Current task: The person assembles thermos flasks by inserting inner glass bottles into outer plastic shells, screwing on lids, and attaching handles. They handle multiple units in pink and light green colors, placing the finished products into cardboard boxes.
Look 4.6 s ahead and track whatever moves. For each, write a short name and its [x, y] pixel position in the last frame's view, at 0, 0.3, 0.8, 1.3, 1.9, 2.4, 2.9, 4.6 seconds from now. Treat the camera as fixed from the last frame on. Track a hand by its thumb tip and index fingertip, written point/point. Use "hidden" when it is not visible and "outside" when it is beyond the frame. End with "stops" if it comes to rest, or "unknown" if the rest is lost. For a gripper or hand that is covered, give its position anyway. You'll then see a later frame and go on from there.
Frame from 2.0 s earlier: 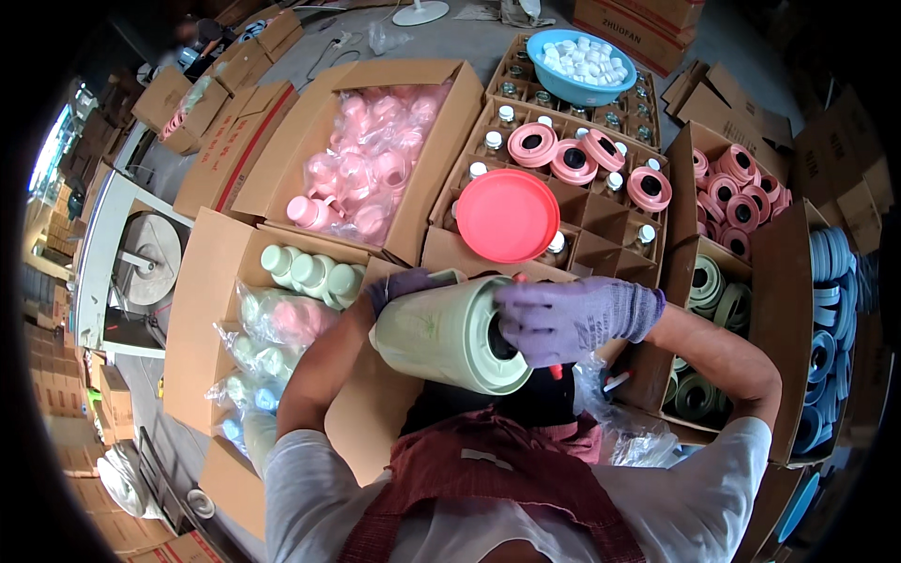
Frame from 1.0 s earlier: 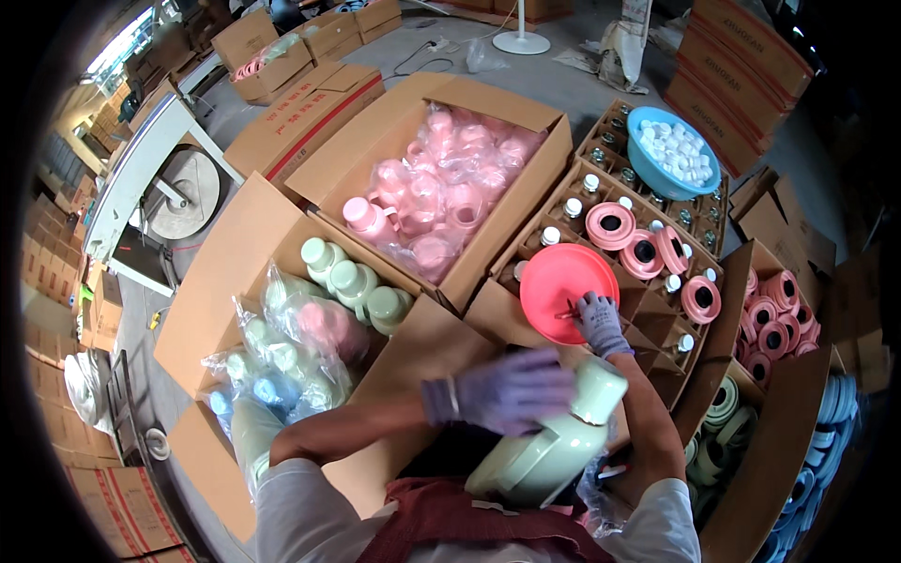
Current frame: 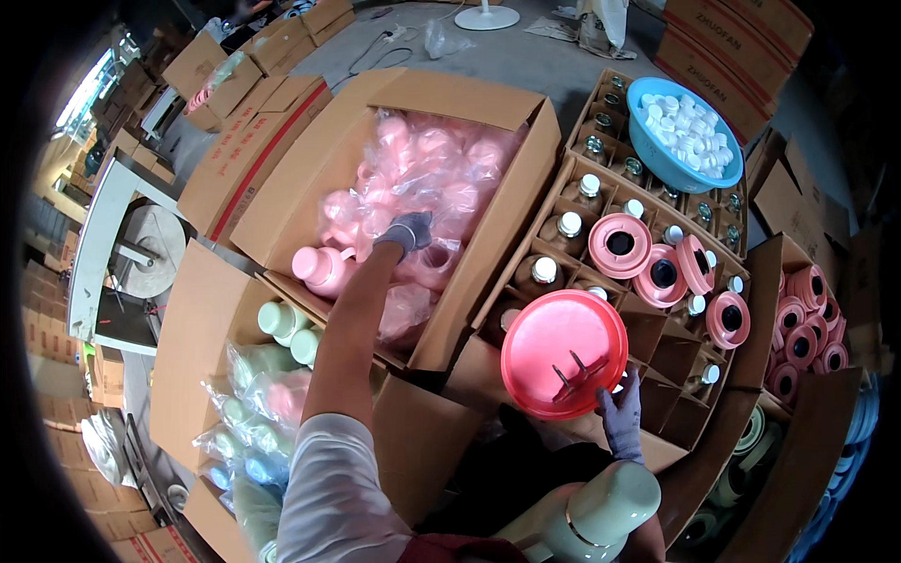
light green thermos with lid: [584, 521] [584, 521] [584, 521] [584, 521] [584, 521] [584, 521] [584, 521] [307, 258]
clear plastic bag: [436, 253] [429, 245] [434, 242] [447, 254] [632, 346] [665, 416] [658, 496] [297, 256]
left hand: [423, 235]/[428, 218] [436, 217]/[426, 200] [444, 223]/[441, 213] [445, 244]/[446, 238] [554, 394]/[572, 351] [612, 394]/[616, 387] [537, 552]/[570, 489] [300, 308]/[300, 309]
right hand: [598, 391]/[627, 366] [602, 386]/[627, 360] [607, 385]/[630, 360] [622, 374]/[648, 353] [707, 286]/[682, 268] [639, 422]/[662, 399] [628, 470]/[647, 454] [453, 433]/[441, 407]

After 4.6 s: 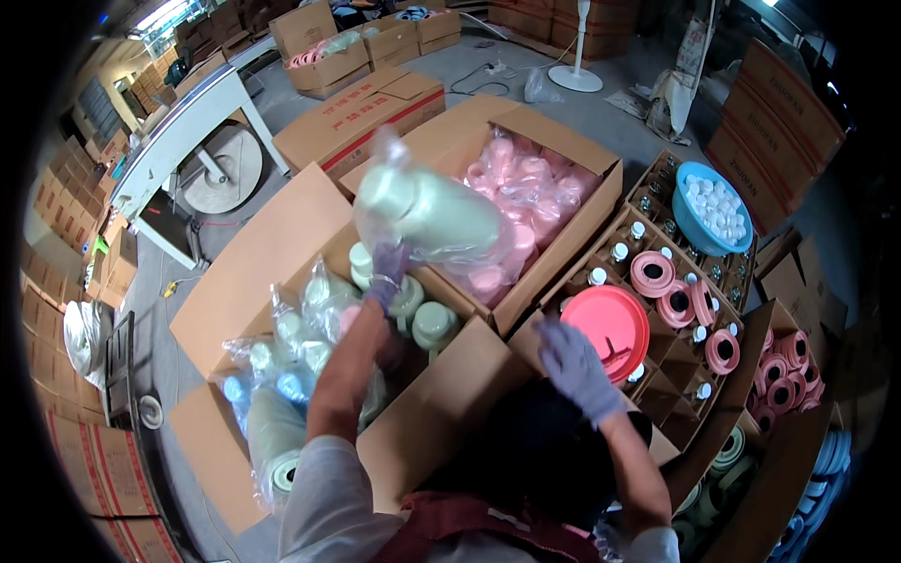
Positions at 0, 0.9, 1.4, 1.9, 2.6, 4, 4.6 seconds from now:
light green thermos with lid: [429, 214] [455, 248] [455, 247] [458, 241] [461, 251] stops
clear plastic bag: [422, 208] [456, 243] [457, 242] [459, 237] [463, 248] stops
bagged pink thermos: [487, 281] [487, 281] [487, 281] [488, 275] [501, 275] [400, 356] [400, 358]
light green cup lid: [432, 321] [432, 321] [432, 321] [432, 321] hidden [432, 309] [615, 332]
left hand: [413, 248]/[410, 250] [493, 298]/[488, 262] [488, 289]/[491, 257] [461, 268]/[464, 266] [475, 286]/[470, 281] [377, 355]/[377, 342] [438, 324]/[445, 286]
right hand: [542, 351]/[540, 328] [534, 382]/[536, 361] [542, 388]/[544, 369] [484, 296]/[482, 264] [511, 295]/[516, 259] [434, 315]/[420, 292] [605, 343]/[626, 312]

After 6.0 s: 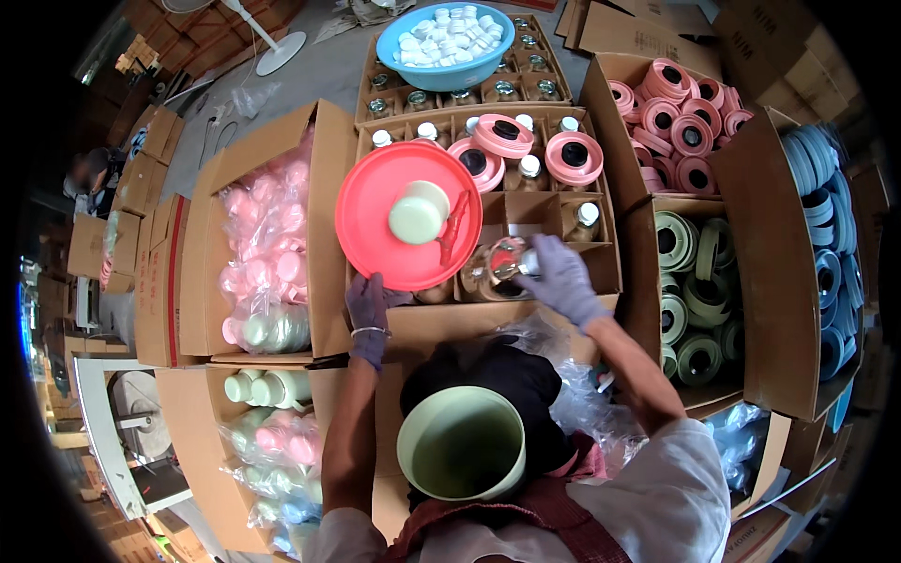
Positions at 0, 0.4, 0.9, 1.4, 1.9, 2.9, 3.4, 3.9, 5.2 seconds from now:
round red tray: [407, 215] [506, 245] stops
light green thermos shell: [462, 443] [462, 443] [480, 459] [441, 453] [442, 486] [439, 451] [428, 439] [414, 461] [378, 479]
silvered glass inner bottle: [503, 267] [653, 267] [397, 350] [431, 432] [474, 515] [442, 482] [489, 451] [438, 495] [359, 529]
left hand: [381, 273]/[385, 265] [479, 271]/[473, 273] [308, 314]/[329, 253] [395, 464]/[371, 439] [472, 499]/[433, 462] unknown
right hand: [521, 279]/[533, 244] [687, 292]/[724, 250] [511, 418]/[512, 372] [516, 526]/[519, 469] outside/[427, 533] [445, 526]/[387, 449] [453, 480]/[466, 391] [445, 546]/[382, 457] [380, 553]/[287, 482]

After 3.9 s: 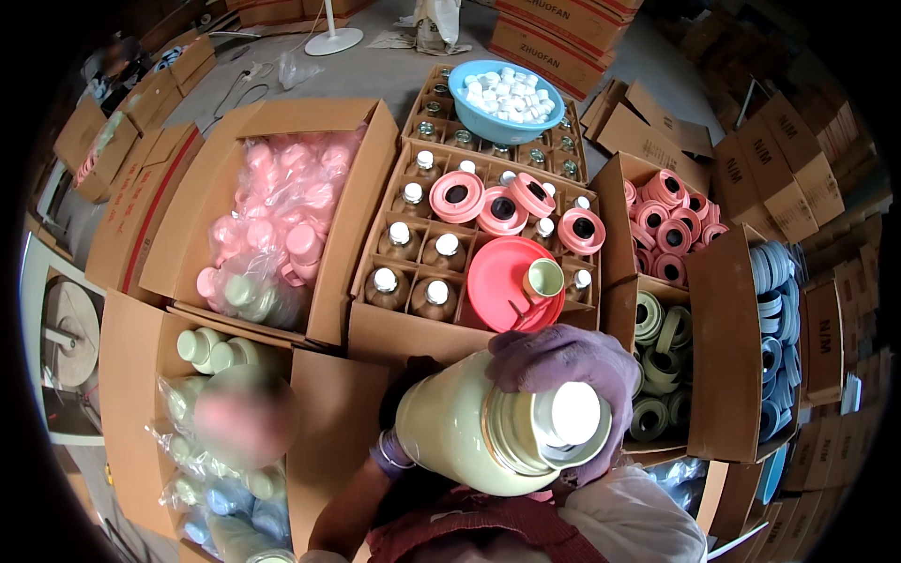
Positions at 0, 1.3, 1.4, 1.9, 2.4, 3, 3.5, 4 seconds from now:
light green thermos shell: [479, 425] [435, 446] [439, 471] [510, 479] [510, 484] [483, 438] [487, 403] [500, 352]
silvered glass inner bottle: [567, 415] [485, 468] [489, 506] [572, 516] [594, 489] [593, 360] hidden hidden
right hand: [547, 486]/[524, 381] [470, 513]/[447, 398] [478, 537]/[461, 435] [541, 545]/[590, 485] [586, 546]/[604, 439] [593, 431]/[605, 351] [608, 356]/[607, 293] [637, 277]/[638, 208]

